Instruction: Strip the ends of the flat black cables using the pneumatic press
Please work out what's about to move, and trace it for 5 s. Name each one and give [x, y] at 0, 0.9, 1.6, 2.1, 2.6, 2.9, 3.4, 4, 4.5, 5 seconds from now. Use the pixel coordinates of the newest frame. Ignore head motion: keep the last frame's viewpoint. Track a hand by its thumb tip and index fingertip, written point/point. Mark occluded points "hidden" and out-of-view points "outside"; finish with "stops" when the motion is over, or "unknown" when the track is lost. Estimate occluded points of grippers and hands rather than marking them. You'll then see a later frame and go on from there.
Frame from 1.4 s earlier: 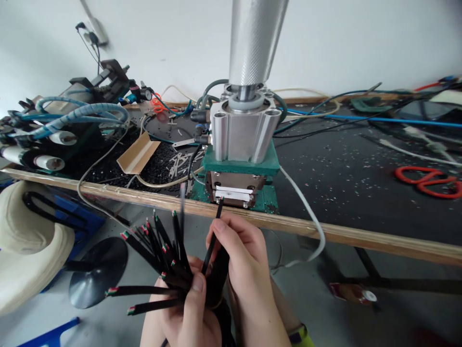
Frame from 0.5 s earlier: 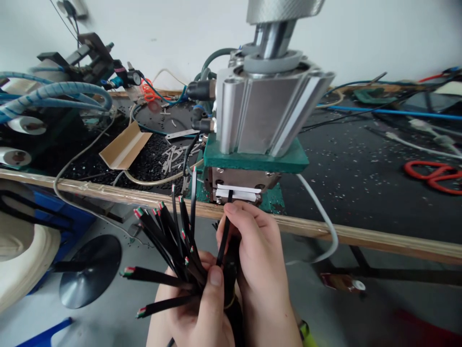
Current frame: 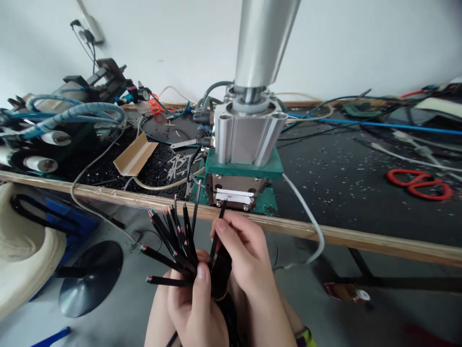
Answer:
bundle of flat black cables: [193, 269] [191, 286] [189, 289] [193, 281] [195, 279] [196, 278] [197, 278] [202, 307] [195, 292] [195, 275]
left hand: [200, 261]/[197, 259] [200, 268]/[191, 260] [193, 269]/[179, 268] [202, 264]/[195, 272] [203, 258]/[195, 269] [203, 256]/[197, 265] [203, 257]/[195, 267] [206, 281]/[195, 280] [198, 269]/[194, 274] [206, 253]/[194, 252]
right hand: [212, 215]/[216, 244] [203, 242]/[187, 252] [218, 207]/[211, 258] [220, 208]/[216, 252] [222, 207]/[219, 245] [222, 203]/[223, 239] [220, 203]/[223, 240] [237, 234]/[222, 274] [227, 243]/[213, 251] [198, 241]/[198, 254]

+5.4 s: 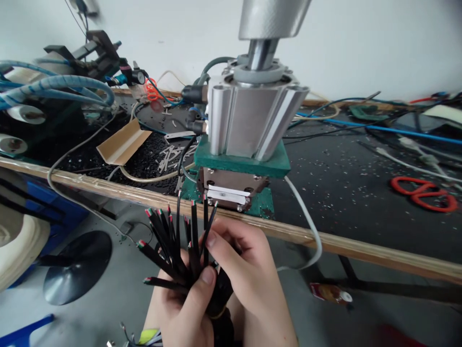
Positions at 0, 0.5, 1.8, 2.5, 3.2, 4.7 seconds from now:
bundle of flat black cables: [193, 273] [178, 271] [168, 259] [152, 275] [150, 290] [183, 271]
left hand: [204, 255]/[194, 260] [189, 254]/[174, 255] [178, 239]/[180, 242] [162, 257]/[158, 256] [166, 258]/[157, 262] unknown
right hand: [194, 231]/[200, 251] [205, 213]/[209, 238] [200, 215]/[192, 230] [201, 235]/[191, 238] [189, 255]/[167, 269] [214, 201]/[217, 238]

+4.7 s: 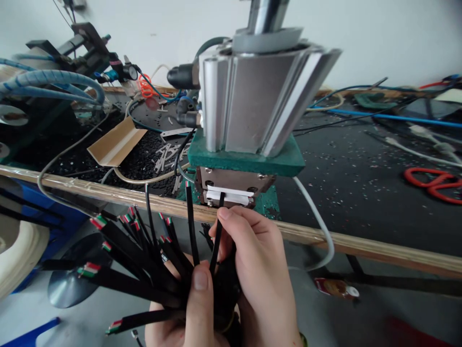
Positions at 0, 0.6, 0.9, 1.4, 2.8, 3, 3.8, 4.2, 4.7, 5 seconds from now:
bundle of flat black cables: [180, 285] [176, 298] [169, 305] [176, 296] [197, 278] [197, 279] [196, 279] [185, 283] [167, 304] [159, 303]
right hand: [214, 203]/[217, 245] [206, 228]/[208, 261] [204, 240]/[213, 268] [194, 239]/[184, 263] [211, 209]/[215, 240] [212, 208]/[220, 245] [213, 205]/[219, 243] [210, 223]/[204, 253] [208, 239]/[209, 244] [195, 265]/[166, 279]

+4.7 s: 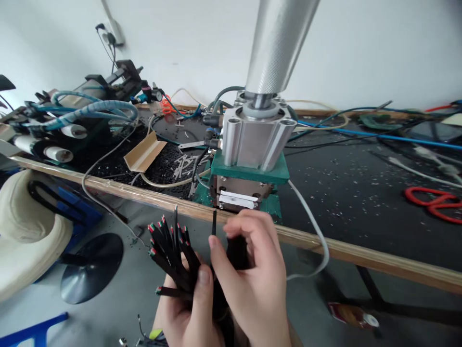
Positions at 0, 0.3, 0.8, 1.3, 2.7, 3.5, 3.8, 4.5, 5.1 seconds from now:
bundle of flat black cables: [190, 278] [183, 278] [209, 268] [206, 261] [199, 255] [180, 267] [175, 273] [194, 263] [199, 259]
left hand: [202, 257]/[191, 255] [199, 259]/[184, 253] [223, 260]/[204, 251] [220, 245]/[208, 244] [212, 241]/[202, 243] [195, 255]/[189, 257] [190, 258]/[173, 254] [216, 252]/[204, 263] [220, 245]/[210, 260]
right hand: [222, 231]/[223, 234] [212, 249]/[192, 256] [227, 222]/[222, 231] [220, 219]/[220, 245] [226, 208]/[222, 233] [211, 233]/[229, 267] [204, 249]/[184, 258] [215, 217]/[213, 233] [225, 205]/[229, 231]

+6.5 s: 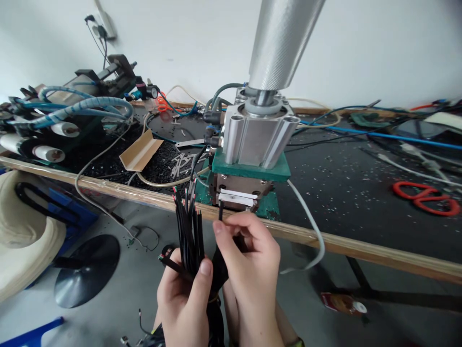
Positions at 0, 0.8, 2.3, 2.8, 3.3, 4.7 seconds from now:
bundle of flat black cables: [193, 264] [199, 261] [195, 261] [183, 275] [191, 263] [194, 257]
left hand: [203, 255]/[193, 251] [214, 252]/[202, 251] [204, 249]/[195, 247] [199, 260]/[189, 260] [207, 250]/[195, 246] [206, 242]/[194, 245]
right hand: [216, 220]/[220, 230] [220, 221]/[214, 239] [215, 225]/[217, 254] [218, 234]/[220, 231] [205, 235]/[204, 261] [223, 213]/[215, 229]

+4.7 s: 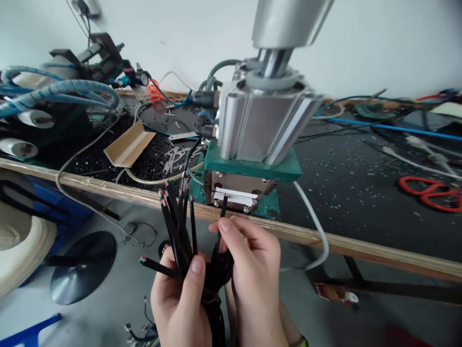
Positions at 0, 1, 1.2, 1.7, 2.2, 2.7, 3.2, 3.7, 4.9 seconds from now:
bundle of flat black cables: [186, 264] [174, 284] [186, 275] [187, 267] [188, 258] [188, 260] [179, 277] [161, 299] [183, 267]
left hand: [198, 249]/[187, 248] [193, 268]/[182, 257] [202, 264]/[189, 254] [213, 250]/[203, 260] [216, 239]/[203, 250] [207, 255]/[202, 262] [191, 275]/[192, 277] [186, 280]/[174, 288] [209, 241]/[199, 262]
right hand: [218, 214]/[210, 232] [204, 249]/[185, 243] [195, 244]/[203, 278] [219, 210]/[214, 248] [222, 207]/[215, 240] [220, 204]/[212, 232] [211, 229]/[206, 267] [206, 231]/[228, 256] [225, 212]/[216, 244]

